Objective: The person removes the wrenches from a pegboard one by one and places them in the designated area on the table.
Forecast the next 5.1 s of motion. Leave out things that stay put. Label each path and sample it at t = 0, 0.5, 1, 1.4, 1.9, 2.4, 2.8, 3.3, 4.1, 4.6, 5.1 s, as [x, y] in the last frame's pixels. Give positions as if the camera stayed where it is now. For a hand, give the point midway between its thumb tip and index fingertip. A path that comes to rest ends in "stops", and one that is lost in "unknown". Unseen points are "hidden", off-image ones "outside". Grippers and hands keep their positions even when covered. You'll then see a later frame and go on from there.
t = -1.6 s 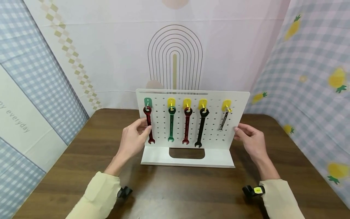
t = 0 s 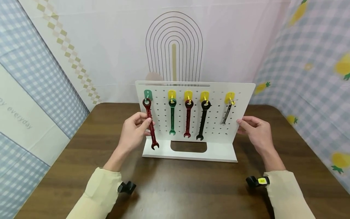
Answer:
red combination wrench: [151, 124] [150, 126] [148, 124] [147, 124] [143, 125] [138, 128] [131, 132] [119, 137] [103, 143] [95, 145] [91, 147]
left hand: [153, 120] [152, 120] [151, 118] [149, 118] [145, 120] [140, 122] [133, 126] [122, 130] [108, 136] [100, 139] [96, 139]

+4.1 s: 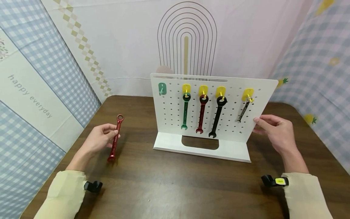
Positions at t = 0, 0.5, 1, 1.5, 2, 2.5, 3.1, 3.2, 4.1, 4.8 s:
red combination wrench: [116, 137] [108, 139] [103, 139] [102, 141] [101, 143] [101, 143] [101, 144] [101, 145] stops
left hand: [120, 130] [112, 132] [109, 132] [108, 133] [107, 135] [106, 136] [107, 137] [107, 137] [105, 137] [125, 121]

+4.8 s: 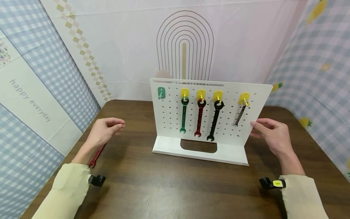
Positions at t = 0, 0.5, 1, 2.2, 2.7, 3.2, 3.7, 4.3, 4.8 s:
green combination wrench: [184, 116] [184, 116] [184, 116] [184, 116] [184, 116] [184, 117] [183, 119] [182, 122] [181, 124]
left hand: [125, 124] [146, 120] [158, 121] [176, 121] [181, 119] [186, 117] [186, 119] stops

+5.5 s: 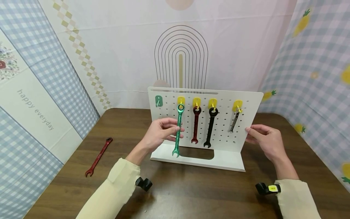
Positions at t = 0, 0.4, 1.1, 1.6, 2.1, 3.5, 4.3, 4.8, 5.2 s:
green combination wrench: [178, 131] [177, 130] [175, 132] [169, 138] [167, 144] [155, 149] [147, 152] [145, 153] [141, 154]
left hand: [181, 127] [181, 127] [177, 129] [174, 135] [171, 140] [158, 145] [151, 146] [148, 147] [145, 147]

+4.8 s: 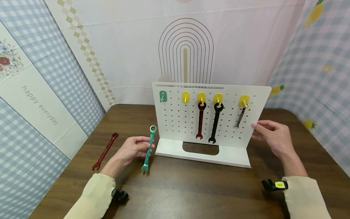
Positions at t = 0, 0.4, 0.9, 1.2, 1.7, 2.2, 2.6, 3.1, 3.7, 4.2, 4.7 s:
green combination wrench: [149, 149] [147, 149] [141, 150] [139, 150] [134, 152] [130, 152] [126, 152] [122, 153] [118, 153] stops
left hand: [153, 143] [150, 143] [144, 143] [142, 143] [138, 144] [135, 145] [131, 145] [128, 146] [125, 146] stops

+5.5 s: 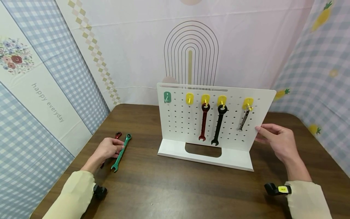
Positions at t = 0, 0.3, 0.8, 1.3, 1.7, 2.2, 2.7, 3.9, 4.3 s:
green combination wrench: [122, 152] [121, 152] [119, 153] [118, 158] stops
left hand: [126, 146] [125, 146] [124, 145] [123, 141] [134, 134] [143, 131] [153, 130] [168, 127] [173, 127]

